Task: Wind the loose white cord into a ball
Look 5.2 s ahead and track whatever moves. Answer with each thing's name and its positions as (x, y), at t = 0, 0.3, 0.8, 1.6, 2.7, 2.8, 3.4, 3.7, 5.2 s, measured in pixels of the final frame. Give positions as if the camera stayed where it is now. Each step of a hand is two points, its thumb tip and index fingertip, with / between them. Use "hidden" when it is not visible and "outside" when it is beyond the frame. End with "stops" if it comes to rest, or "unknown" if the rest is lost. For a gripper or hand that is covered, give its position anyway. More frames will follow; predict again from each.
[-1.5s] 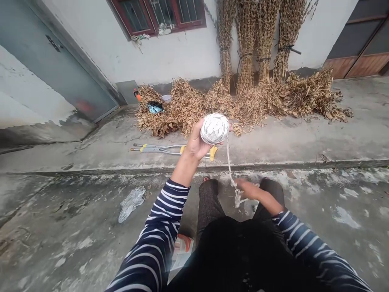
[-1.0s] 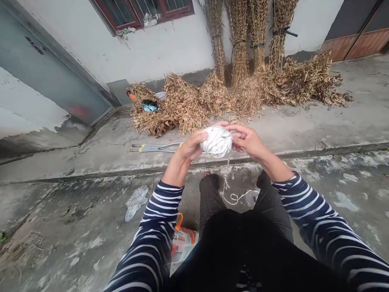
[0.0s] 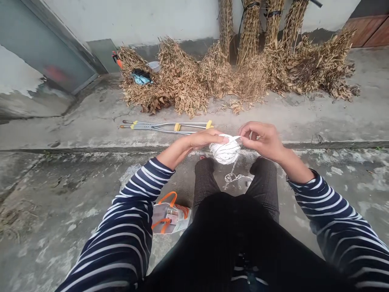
ball of white cord: (226, 149) (227, 150) (226, 150) (219, 142) (222, 146) (221, 148) (220, 149) (223, 154) (226, 156)
left hand: (230, 143)/(229, 148) (230, 142)/(229, 149) (229, 140)/(230, 147) (214, 132)/(222, 138) (218, 137)/(234, 138) (218, 139)/(234, 139) (214, 143)/(231, 140) (220, 148)/(233, 146) (226, 151)/(235, 152)
right hand: (239, 138)/(241, 140) (245, 133)/(243, 138) (243, 137)/(242, 142) (250, 133)/(255, 141) (243, 139)/(244, 147) (246, 133)/(246, 143) (242, 137)/(240, 145) (239, 150)/(237, 143) (245, 142)/(244, 145)

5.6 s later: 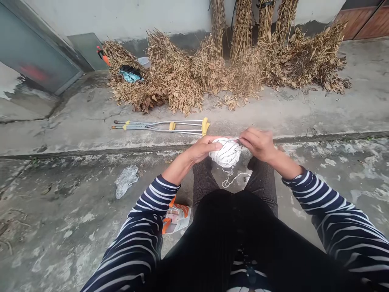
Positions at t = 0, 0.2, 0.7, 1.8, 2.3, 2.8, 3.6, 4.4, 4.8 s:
ball of white cord: (226, 152) (225, 146) (223, 125) (225, 104) (199, 77) (191, 62) (220, 81) (216, 70) (232, 77)
left hand: (223, 146)/(233, 145) (221, 140)/(233, 134) (214, 113)/(223, 115) (214, 85)/(226, 91) (177, 54)/(193, 55) (168, 42)/(182, 40) (200, 51)/(216, 52) (200, 48)/(215, 47) (214, 51)/(230, 53)
right hand: (240, 137)/(240, 140) (236, 136)/(239, 143) (226, 146)/(236, 150) (225, 120)/(223, 123) (224, 146)/(228, 150) unknown

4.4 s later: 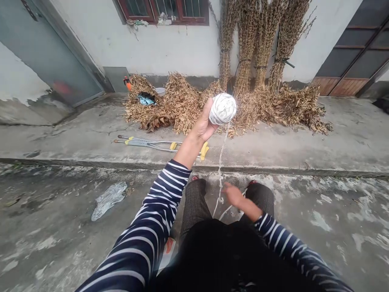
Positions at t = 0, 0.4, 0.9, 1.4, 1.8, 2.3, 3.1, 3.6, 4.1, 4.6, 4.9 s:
ball of white cord: (222, 109) (234, 115) (234, 119) (236, 131) (240, 137) (246, 121) (245, 130) (245, 130) stops
left hand: (213, 95)/(223, 94) (223, 98)/(234, 99) (224, 105)/(233, 105) (230, 118)/(241, 121) (245, 127)/(240, 136) (240, 129)/(240, 127) (246, 140)/(242, 141) (242, 147)/(241, 149) (240, 142)/(238, 143) (243, 137)/(240, 139) (241, 138)/(241, 139)
right hand: (217, 195)/(218, 192) (234, 161)/(225, 154) (261, 135)/(258, 142) (240, 159)/(236, 154) (237, 145)/(235, 130) (246, 118)/(244, 116) (244, 129)/(242, 126) (246, 127)/(244, 124) (244, 122)/(242, 120) (246, 124)/(244, 122) (246, 125)/(244, 123)

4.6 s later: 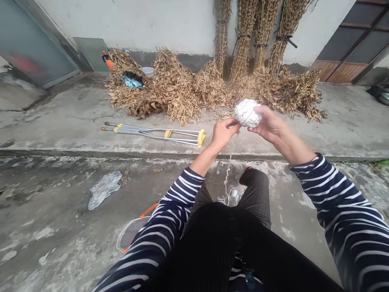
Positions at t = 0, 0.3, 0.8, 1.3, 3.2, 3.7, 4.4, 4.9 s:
ball of white cord: (248, 113) (247, 113) (249, 115) (249, 112) (301, 26) (308, 4) (245, 98) (270, 74)
left hand: (244, 124)/(240, 126) (242, 125)/(241, 126) (242, 136)/(242, 137) (249, 123)/(246, 125) (233, 183)/(229, 183) unknown
right hand: (249, 110)/(246, 107) (249, 111)/(246, 108) (249, 117)/(248, 112) (252, 111)/(248, 103) (300, 28)/(303, 15) (308, 14)/outside (245, 98)/(242, 90) (264, 76)/(268, 69)

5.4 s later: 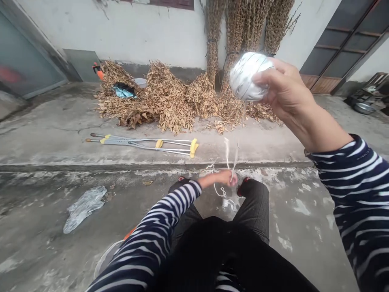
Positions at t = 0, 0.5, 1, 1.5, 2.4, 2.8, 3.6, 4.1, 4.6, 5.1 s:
ball of white cord: (252, 77) (239, 98) (239, 105) (239, 107) (235, 105) (232, 114) (231, 143) (235, 163) (239, 169) (237, 160)
right hand: (246, 82)/(250, 70) (235, 100)/(238, 87) (237, 108)/(236, 94) (240, 109)/(240, 102) (233, 113)/(234, 93) (228, 126)/(228, 103) (231, 153)/(222, 138) (242, 167)/(226, 151) (248, 167)/(230, 156) (242, 155)/(226, 148)

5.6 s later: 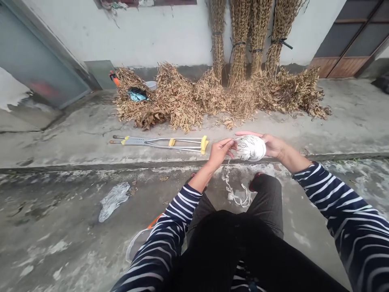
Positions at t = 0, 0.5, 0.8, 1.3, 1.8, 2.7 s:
ball of white cord: (250, 148) (246, 158) (247, 167) (243, 158) (247, 135) (282, 80)
left hand: (235, 142)/(236, 144) (232, 135)/(223, 142) (227, 153)/(227, 153) (237, 150)/(229, 156) (242, 149)/(241, 149) (210, 118)/(216, 124)
right hand: (256, 145)/(237, 136) (256, 154)/(230, 135) (259, 161)/(233, 146) (249, 160)/(234, 148) (253, 135)/(241, 126) (292, 89)/(270, 68)

